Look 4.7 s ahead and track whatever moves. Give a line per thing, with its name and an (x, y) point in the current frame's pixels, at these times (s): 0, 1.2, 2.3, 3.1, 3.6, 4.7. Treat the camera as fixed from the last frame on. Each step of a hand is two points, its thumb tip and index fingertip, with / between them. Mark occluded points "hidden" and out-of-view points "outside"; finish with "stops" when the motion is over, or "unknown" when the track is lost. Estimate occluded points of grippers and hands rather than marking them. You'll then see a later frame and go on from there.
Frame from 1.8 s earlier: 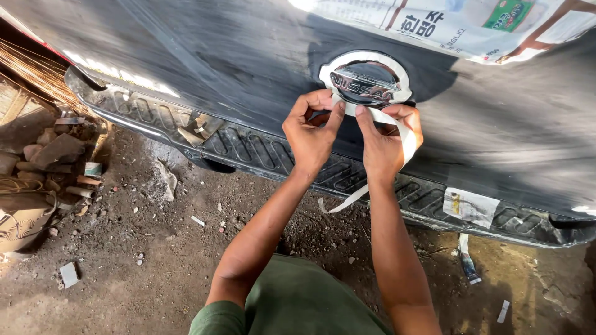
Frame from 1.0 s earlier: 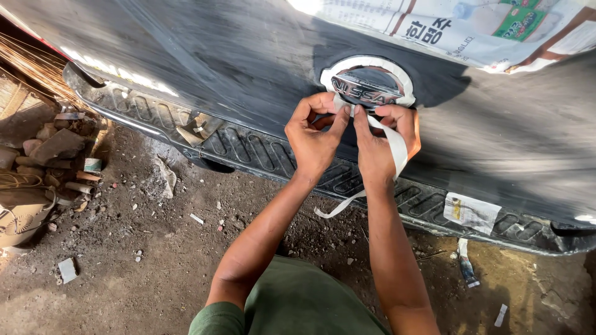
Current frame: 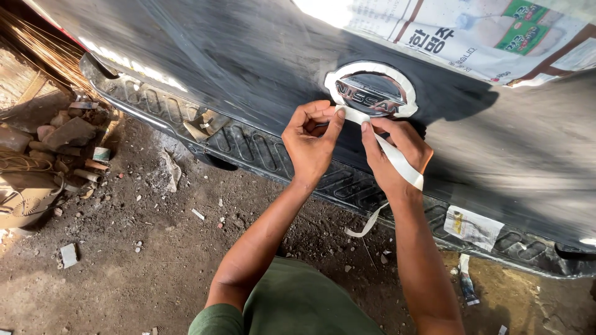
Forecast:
left hand: (340, 113)/(329, 103) (343, 107)/(327, 95) (329, 129)/(349, 109) (329, 123)/(352, 103) (335, 129)/(355, 105) (346, 132)/(365, 107)
right hand: (366, 125)/(376, 116) (372, 130)/(379, 128) (377, 120)/(386, 119) (376, 118)/(383, 117) (375, 116)/(383, 114) (389, 119)/(398, 117)

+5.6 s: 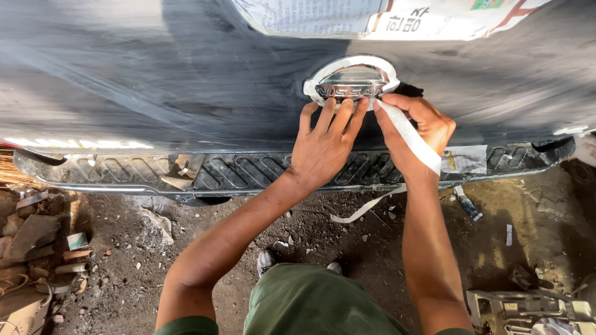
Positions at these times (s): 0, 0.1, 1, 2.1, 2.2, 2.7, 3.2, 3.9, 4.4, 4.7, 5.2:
white masking tape strip: (428, 156) (428, 157) (429, 157) (465, 145) (495, 156) (424, 144) (423, 151) (415, 152) (404, 154) (395, 163) (378, 181)
left hand: (345, 130)/(362, 98) (345, 131)/(362, 99) (345, 127)/(366, 97) (344, 127)/(368, 96) (345, 129)/(370, 98) (355, 130)/(372, 97) (347, 130)/(354, 102) (344, 128)/(357, 105) (329, 129)/(321, 117) (329, 111)/(325, 110) (326, 111)/(323, 109)
right hand: (380, 103)/(388, 94) (379, 101)/(389, 92) (378, 104)/(387, 93) (446, 82)/(450, 89) (477, 89)/(477, 94) (379, 97)/(398, 96) (375, 99)/(403, 99) (373, 101)/(396, 101) (362, 107)/(386, 112) (348, 115)/(369, 112) (342, 113)/(364, 108)

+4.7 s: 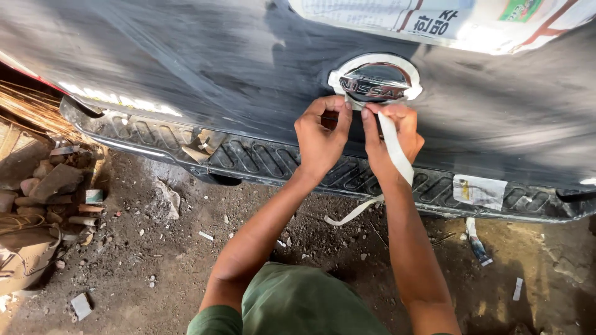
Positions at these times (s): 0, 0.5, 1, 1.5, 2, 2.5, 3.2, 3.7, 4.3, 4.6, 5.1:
white masking tape strip: (402, 166) (383, 180) (385, 178) (383, 178) (380, 180) (372, 180) (375, 182) (378, 180) (378, 179) (372, 181) (373, 196)
left hand: (348, 103)/(344, 103) (345, 103)/(343, 101) (347, 103)/(343, 100) (346, 100)/(342, 97) (345, 102)/(337, 95) (342, 103)/(334, 93) (343, 101)/(335, 94) (344, 98)/(335, 98) (343, 96)/(330, 98) (341, 99)/(314, 104) (338, 98)/(325, 97)
right hand: (365, 110)/(386, 110) (360, 108)/(382, 106) (358, 107)/(359, 99) (358, 109)/(358, 100) (358, 108)/(356, 98) (356, 107)/(354, 95) (355, 107)/(354, 97) (355, 108)/(352, 98) (356, 107)/(353, 97) (356, 107)/(351, 95) (365, 118)/(367, 105)

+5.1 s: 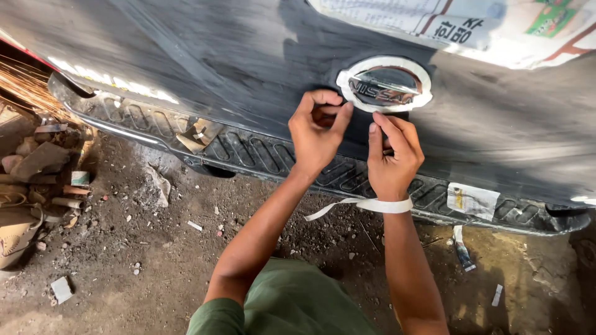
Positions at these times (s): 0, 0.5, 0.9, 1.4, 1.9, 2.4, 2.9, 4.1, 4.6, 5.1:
white masking tape strip: (374, 205) (400, 238) (423, 249) (441, 249) (444, 250) (445, 250) (439, 251) (393, 245) (403, 281) (401, 267)
left hand: (347, 103)/(334, 101) (360, 87)/(332, 80) (361, 124)/(370, 99) (398, 138)/(397, 108) (411, 134)/(412, 112) (405, 130)/(408, 105) (388, 138)/(410, 108) (376, 131)/(396, 97) (345, 127)/(368, 95) (345, 111)/(376, 94)
right hand: (373, 125)/(376, 113) (354, 195)/(349, 192) (375, 217)/(364, 209) (389, 219)/(383, 214) (392, 219)/(387, 213) (390, 221)/(385, 213) (385, 222)/(381, 215) (350, 204)/(350, 200) (363, 236)/(364, 229) (358, 228)/(356, 221)

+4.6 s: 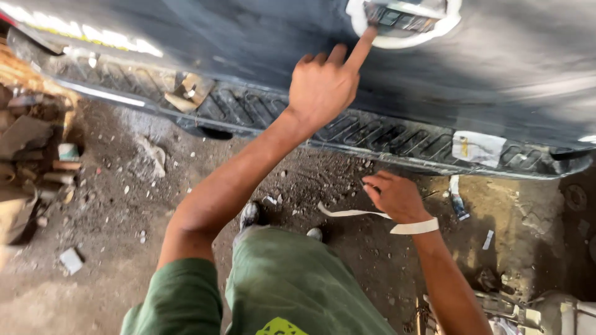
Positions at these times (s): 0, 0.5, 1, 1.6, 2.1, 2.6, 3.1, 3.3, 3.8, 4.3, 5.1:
white masking tape strip: (405, 228) (403, 215) (423, 221) (408, 215) (410, 221) (416, 227) (395, 192) (388, 181) (390, 140) (378, 143) (380, 100)
left hand: (347, 68)/(374, 25) (346, 50)/(383, 24) (352, 42)/(351, 19) (369, 20)/(349, 20) (349, 50)/(355, 39) (360, 82)/(354, 60) (387, 199)/(388, 178) (381, 185)/(376, 162) (388, 128)/(405, 106) (372, 94)/(378, 78) (360, 26)/(354, 13)
right hand: (365, 187)/(365, 181) (360, 180)/(358, 173) (374, 185)/(372, 178) (368, 177)/(366, 170) (374, 179)/(373, 172) (385, 181)/(386, 175) (375, 134)/(377, 130) (372, 131)/(375, 127) (339, 186)/(338, 173) (377, 118)/(385, 106) (395, 44)/(413, 49)

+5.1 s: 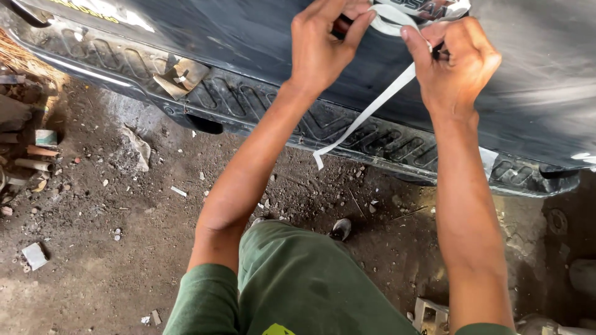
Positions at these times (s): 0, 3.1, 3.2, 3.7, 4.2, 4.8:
white masking tape strip: (386, 95) (367, 90) (367, 90) (373, 90) (372, 88) (381, 74)
left hand: (372, 15)/outside (368, 14)/(364, 2) (370, 14)/(365, 1) (376, 7)/outside (368, 7)/outside (381, 106)/(380, 99)

